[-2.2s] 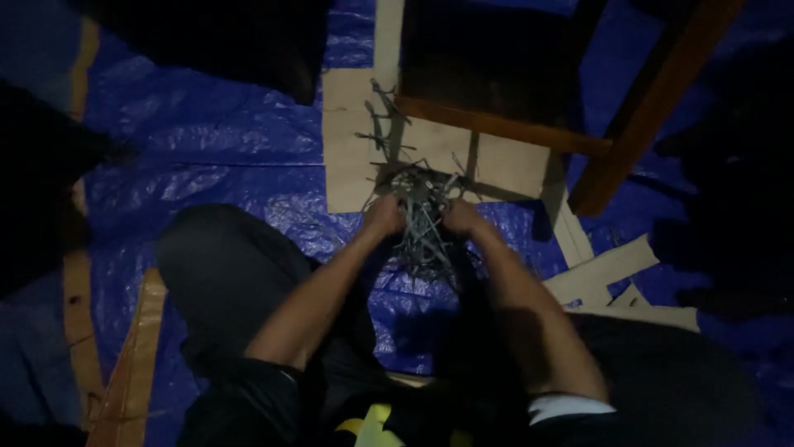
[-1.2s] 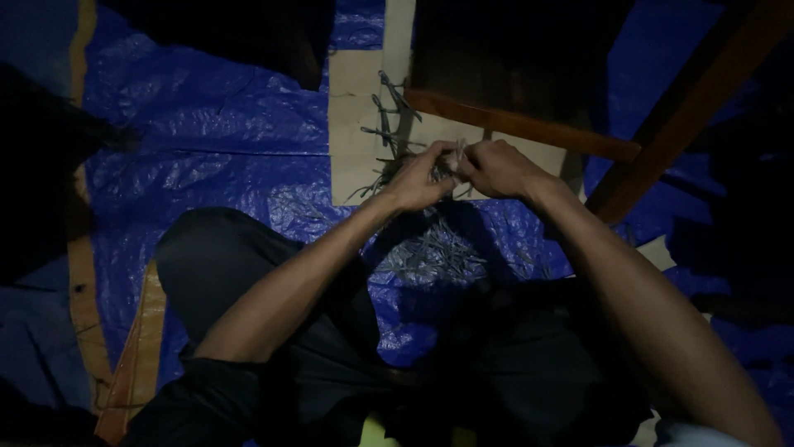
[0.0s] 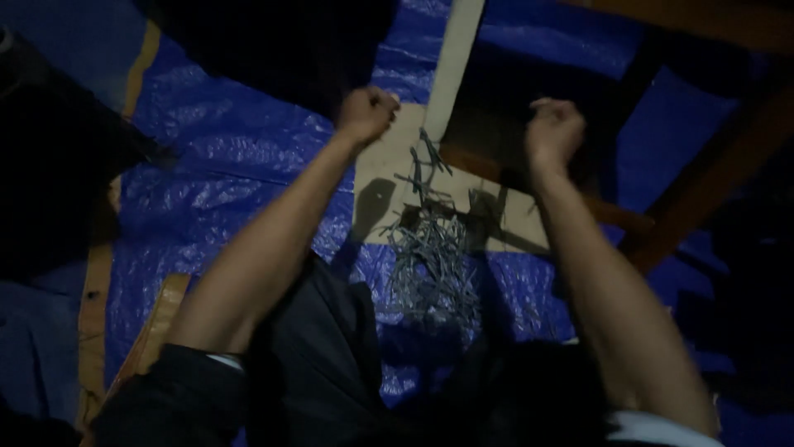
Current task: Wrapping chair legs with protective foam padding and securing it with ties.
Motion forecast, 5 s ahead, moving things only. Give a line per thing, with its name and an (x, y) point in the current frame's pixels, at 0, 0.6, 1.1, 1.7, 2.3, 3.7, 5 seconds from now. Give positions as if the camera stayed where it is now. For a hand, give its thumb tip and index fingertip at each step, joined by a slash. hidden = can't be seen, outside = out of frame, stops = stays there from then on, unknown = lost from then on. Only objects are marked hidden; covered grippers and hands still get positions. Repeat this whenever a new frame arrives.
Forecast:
grey plastic tie strip: (469, 104) (450, 116) (421, 106) (417, 103) (429, 107) (427, 115) (419, 104)
left hand: (394, 99)/(394, 109) (427, 91)/(435, 107) (405, 101)/(407, 108) (427, 112)/(427, 98) (426, 107)/(426, 101) (427, 104)/(419, 131) (387, 81)/(387, 83)
right hand: (553, 105)/(538, 116) (455, 119)/(449, 110) (465, 131)/(466, 130) (423, 111)/(428, 106) (435, 111)/(436, 105) (431, 121)/(435, 115) (455, 131)/(457, 135)

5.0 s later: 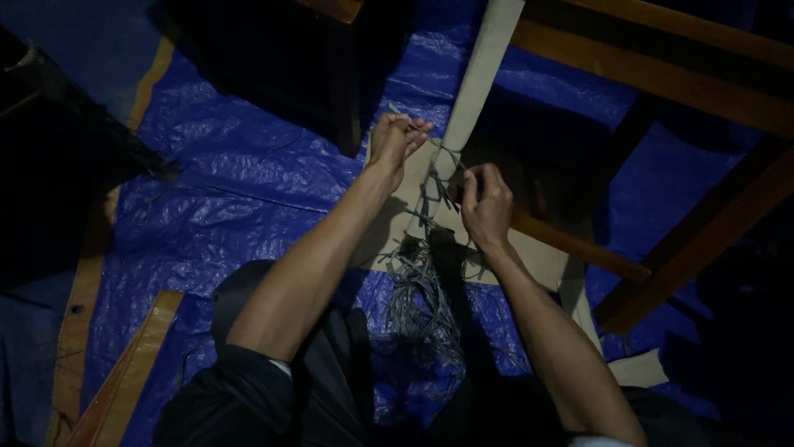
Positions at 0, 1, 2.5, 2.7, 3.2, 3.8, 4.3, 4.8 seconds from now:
grey plastic tie strip: (437, 143) (458, 136) (453, 143) (453, 142) (450, 147) stops
left hand: (406, 118)/(406, 120) (456, 140)/(450, 141) (450, 146)/(449, 142) (446, 148)/(444, 144) (446, 146)/(443, 142) (446, 145)/(440, 147) (446, 152)/(443, 149) (442, 154)/(442, 145)
right hand: (471, 172)/(472, 175) (458, 152)/(463, 147) (459, 141)/(459, 142) (460, 140)/(463, 141) (455, 157)/(456, 147) (458, 151)/(458, 153) (463, 148)/(458, 151) (454, 143)/(453, 145)

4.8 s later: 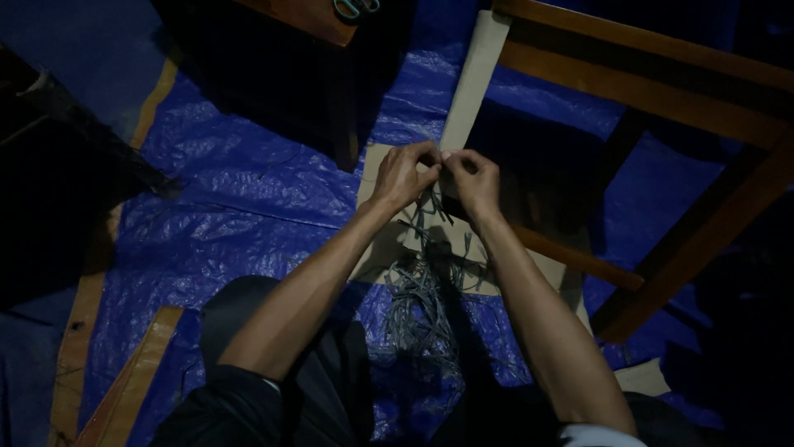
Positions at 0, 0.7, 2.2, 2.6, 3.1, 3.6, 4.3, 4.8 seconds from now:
grey plastic tie strip: hidden hidden hidden hidden hidden (455, 285) (504, 218) (475, 143)
left hand: (437, 167)/(437, 158) (423, 163)/(418, 160) (417, 156)/(419, 149) (416, 173)/(421, 160) (427, 186)/(429, 173) (422, 183)/(425, 170) (423, 152)/(426, 144) (447, 135)/(446, 130)
right hand: (449, 155)/(448, 157) (470, 167)/(469, 172) (469, 189)/(464, 193) (477, 267)/(478, 265) (460, 283)/(462, 282) (451, 286)/(458, 284) (533, 192)/(534, 192) (484, 145)/(483, 147)

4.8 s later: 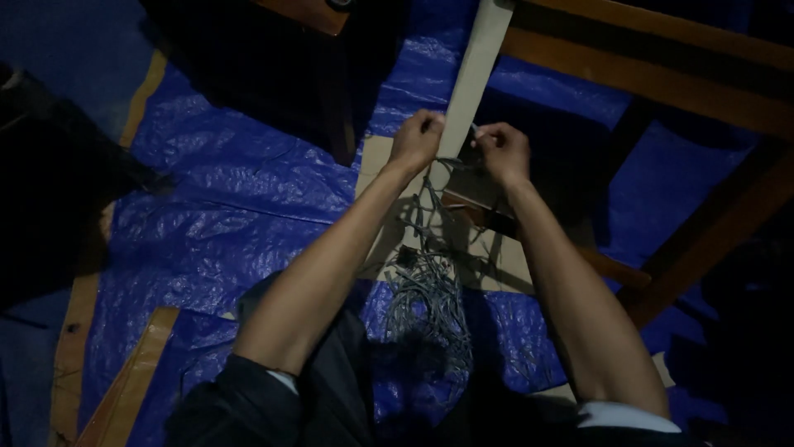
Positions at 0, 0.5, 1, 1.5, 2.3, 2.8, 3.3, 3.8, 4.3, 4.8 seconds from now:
grey plastic tie strip: (473, 128) (469, 133) (434, 117) (464, 146) (445, 126) (454, 125) (440, 139) (451, 133) (448, 127) (447, 128)
left hand: (443, 120)/(442, 115) (433, 88)/(452, 105) (429, 109)/(432, 105) (425, 135)/(429, 129) (447, 149)/(450, 134) (434, 113)/(441, 97) (438, 144)/(440, 130) (451, 126)/(452, 143) (430, 110)/(436, 112) (411, 102)/(409, 102)
right hand: (482, 131)/(480, 133) (472, 135)/(473, 131) (484, 144)/(476, 143) (474, 146)/(467, 137) (461, 130)/(464, 124) (452, 131)/(451, 131) (449, 146)/(447, 136) (455, 142)/(459, 132) (461, 139)/(462, 139) (472, 154)/(474, 156)

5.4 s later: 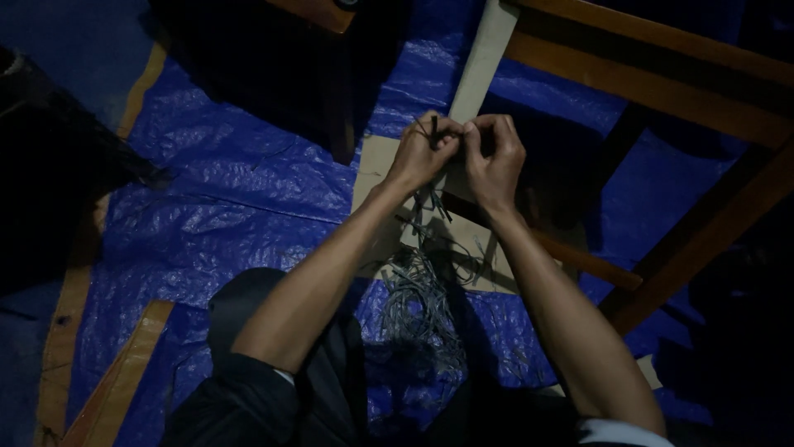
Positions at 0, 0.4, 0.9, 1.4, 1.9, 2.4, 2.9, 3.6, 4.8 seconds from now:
left hand: (458, 137)/(460, 129) (458, 123)/(449, 121) (437, 130)/(433, 126) (426, 127)/(427, 129) (446, 129)/(437, 127) (442, 126)/(445, 118) (444, 135)/(444, 124) (441, 131)/(440, 122) (445, 137)/(438, 136)
right hand: (473, 124)/(477, 126) (457, 142)/(460, 129) (465, 136)/(466, 134) (470, 139)/(467, 133) (449, 127)/(452, 124) (453, 127)/(455, 127) (461, 122)/(464, 119) (447, 141)/(453, 132) (449, 130)/(455, 130)

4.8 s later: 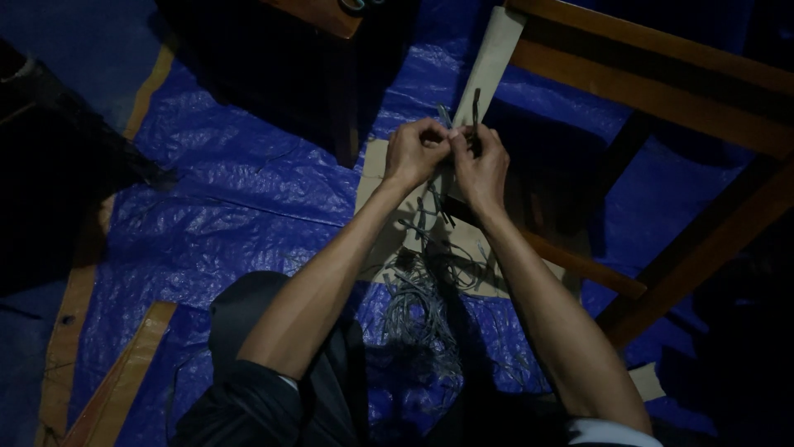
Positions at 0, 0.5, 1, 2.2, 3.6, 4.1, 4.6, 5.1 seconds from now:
left hand: (450, 140)/(444, 139) (448, 145)/(441, 139) (445, 140)/(435, 137) (436, 142)/(439, 134) (435, 135)/(433, 133) (432, 132)/(438, 123) (437, 132)/(441, 117) (442, 158)/(448, 142)
right hand: (455, 133)/(461, 133) (462, 135)/(467, 140) (478, 136)/(477, 140) (484, 128)/(485, 137) (502, 135)/(505, 146) (506, 160)/(502, 166) (489, 168)/(486, 176) (449, 229)/(455, 236)

